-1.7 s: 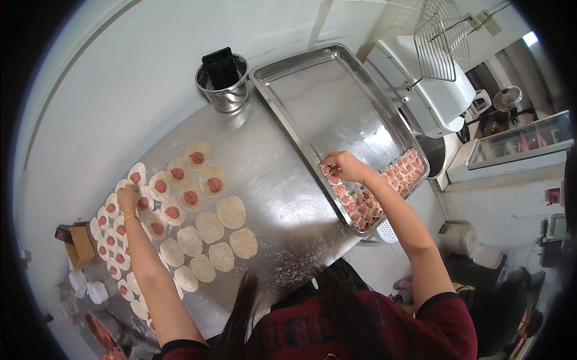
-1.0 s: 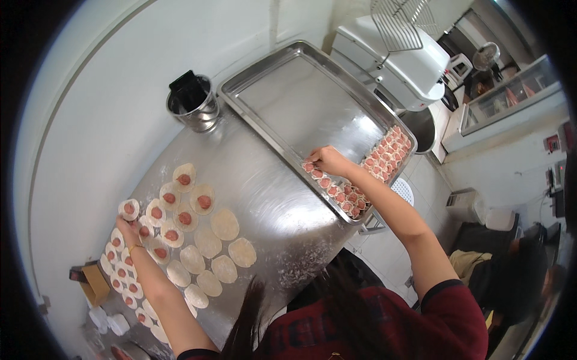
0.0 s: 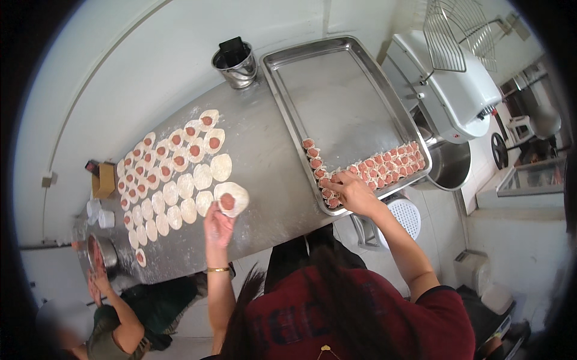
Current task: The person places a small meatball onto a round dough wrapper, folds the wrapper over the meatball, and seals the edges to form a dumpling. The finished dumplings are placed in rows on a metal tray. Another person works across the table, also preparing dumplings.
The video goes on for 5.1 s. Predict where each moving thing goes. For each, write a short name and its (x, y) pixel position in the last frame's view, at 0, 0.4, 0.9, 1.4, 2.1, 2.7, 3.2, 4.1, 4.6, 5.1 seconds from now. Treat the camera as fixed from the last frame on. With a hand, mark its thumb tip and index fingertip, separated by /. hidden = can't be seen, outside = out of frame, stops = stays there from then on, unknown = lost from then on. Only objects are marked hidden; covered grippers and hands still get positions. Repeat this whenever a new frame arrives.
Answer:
dumpling wrapper with meat filling: (230, 200) (271, 222) (279, 227) (274, 211) (272, 209) (283, 213) (283, 212) (282, 210) (290, 185) (306, 130)
left hand: (212, 203)/(221, 196) (249, 225)/(258, 218) (259, 229)/(267, 220) (261, 220)/(264, 210) (269, 217)/(264, 213) (283, 218)/(276, 213) (287, 215)/(278, 212) (283, 213)/(277, 210) (267, 228)/(262, 221) (263, 241)/(259, 236)
right hand: (341, 193)/(325, 186) (334, 177)/(317, 171) (324, 160)/(309, 147) (285, 205)/(281, 201) (283, 209)/(279, 204) (291, 211)/(281, 205) (292, 210)/(283, 206) (290, 209)/(280, 203) (292, 191)/(282, 183) (313, 131)/(300, 126)

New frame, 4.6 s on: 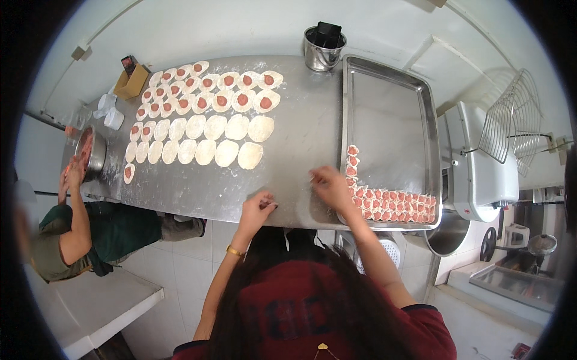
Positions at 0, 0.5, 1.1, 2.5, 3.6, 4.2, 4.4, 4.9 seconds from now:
dumpling wrapper with meat filling: (316, 178) (350, 138) (345, 137) (353, 141) stops
dumpling wrapper with meat filling: (199, 67) (199, 67) (199, 67) (201, 70) (285, 190) (285, 187) (287, 192) (292, 194)
left hand: (272, 207)/(271, 197) (261, 216)/(260, 210) (265, 225)/(263, 220) (191, 67)/(194, 70) (277, 193)/(279, 185) (277, 194)/(275, 185) (279, 196)/(277, 191) (291, 201)/(286, 190)
right hand: (315, 184)/(311, 172) (355, 143)/(348, 132) (348, 147)/(343, 132) (386, 184)/(385, 168) (292, 194)/(291, 185) (296, 192)/(294, 182) (295, 198)/(292, 187) (302, 195)/(295, 186)

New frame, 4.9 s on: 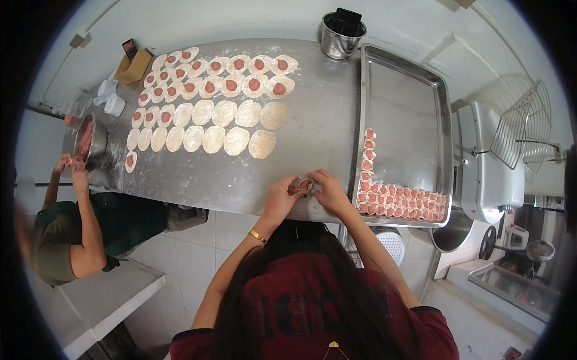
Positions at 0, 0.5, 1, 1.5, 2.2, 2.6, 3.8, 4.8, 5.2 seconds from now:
dumpling wrapper with meat filling: (305, 186) (307, 189) (307, 186) (310, 180) (313, 177) (304, 177) (365, 123) (371, 125) (371, 125)
left hand: (302, 192)/(297, 181) (308, 194)/(299, 186) (307, 193)/(300, 183) (309, 186)/(302, 178) (307, 184)/(305, 174) (302, 184)/(301, 173) (273, 205)/(271, 196) (178, 68)/(180, 72) (179, 69)/(174, 69)
right hand: (315, 187)/(308, 177) (315, 190)/(308, 183) (316, 191)/(310, 178) (317, 184)/(311, 174) (319, 180)/(315, 169) (315, 181)/(310, 174) (363, 128)/(360, 119) (403, 156)/(401, 146) (386, 226)/(386, 205)

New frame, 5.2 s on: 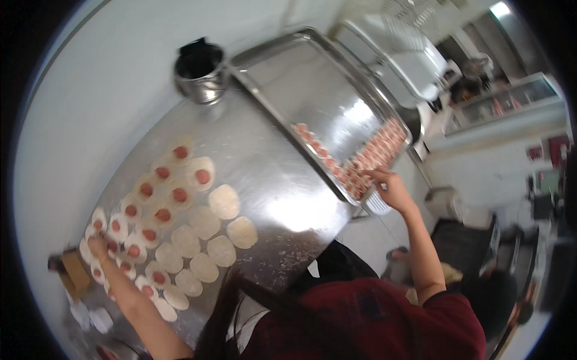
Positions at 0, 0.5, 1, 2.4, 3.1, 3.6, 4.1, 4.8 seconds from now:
dumpling wrapper with meat filling: (98, 222) (97, 221) (98, 231) (315, 233) (303, 232) (307, 226) (311, 224) (311, 223)
left hand: (101, 233)/(97, 237) (89, 229)/(93, 228) (88, 240)/(90, 233) (284, 236)/(279, 226) (289, 232)/(285, 230) (297, 233)/(293, 230) (306, 223)/(293, 221) (307, 223)/(298, 223)
right hand: (381, 187)/(366, 174) (367, 202)/(351, 188) (352, 184)/(339, 170) (297, 214)/(289, 214) (301, 219)/(294, 214) (307, 217)/(295, 210) (308, 213)/(298, 213) (311, 211)/(301, 211)

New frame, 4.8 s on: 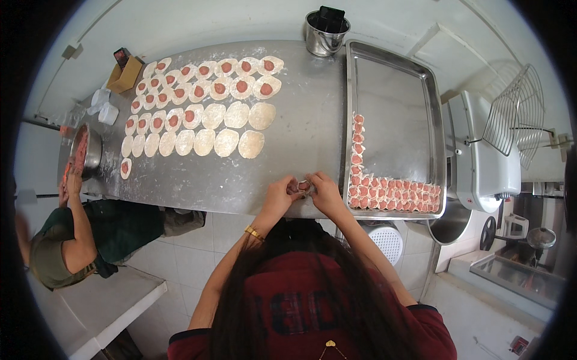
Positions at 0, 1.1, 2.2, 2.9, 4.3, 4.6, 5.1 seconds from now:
dumpling wrapper with meat filling: (302, 187) (303, 183) (352, 127) (351, 105) hidden hidden hidden
dumpling wrapper with meat filling: (162, 66) (162, 66) (162, 66) (162, 66) (162, 66) (162, 66) (185, 61)
left hand: (301, 193)/(295, 185) (302, 188)/(297, 181) (257, 204)/(252, 196) (253, 226)/(249, 221) (158, 79)/(156, 80) (160, 73)/(158, 77) (184, 72)/(190, 68)
right hand: (312, 187)/(305, 179) (313, 184)/(306, 178) (350, 131)/(350, 121) (355, 114)/(349, 103) (404, 168)/(405, 156) (398, 161)/(398, 149) (322, 119)/(320, 109)

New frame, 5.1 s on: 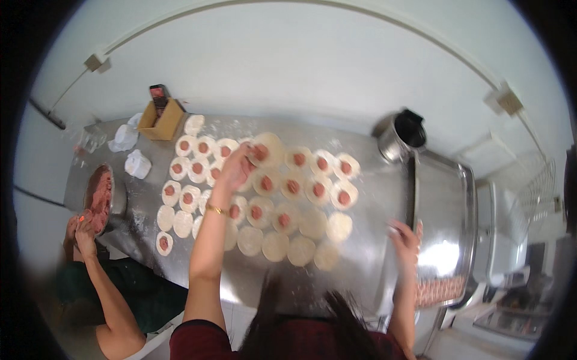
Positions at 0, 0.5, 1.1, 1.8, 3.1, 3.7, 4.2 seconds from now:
dumpling wrapper with meat filling: (264, 151) (352, 269) (361, 276) (362, 281) stops
left hand: (247, 150)/(254, 147) (332, 262)/(336, 256) (345, 274)/(343, 270) (352, 281)/(350, 274) stops
right hand: (392, 237)/(391, 224) (356, 265)/(353, 260) (361, 273)/(360, 267) (362, 277)/(360, 267) (367, 277)/(363, 267) (365, 276)/(362, 265) (365, 277)/(360, 273)

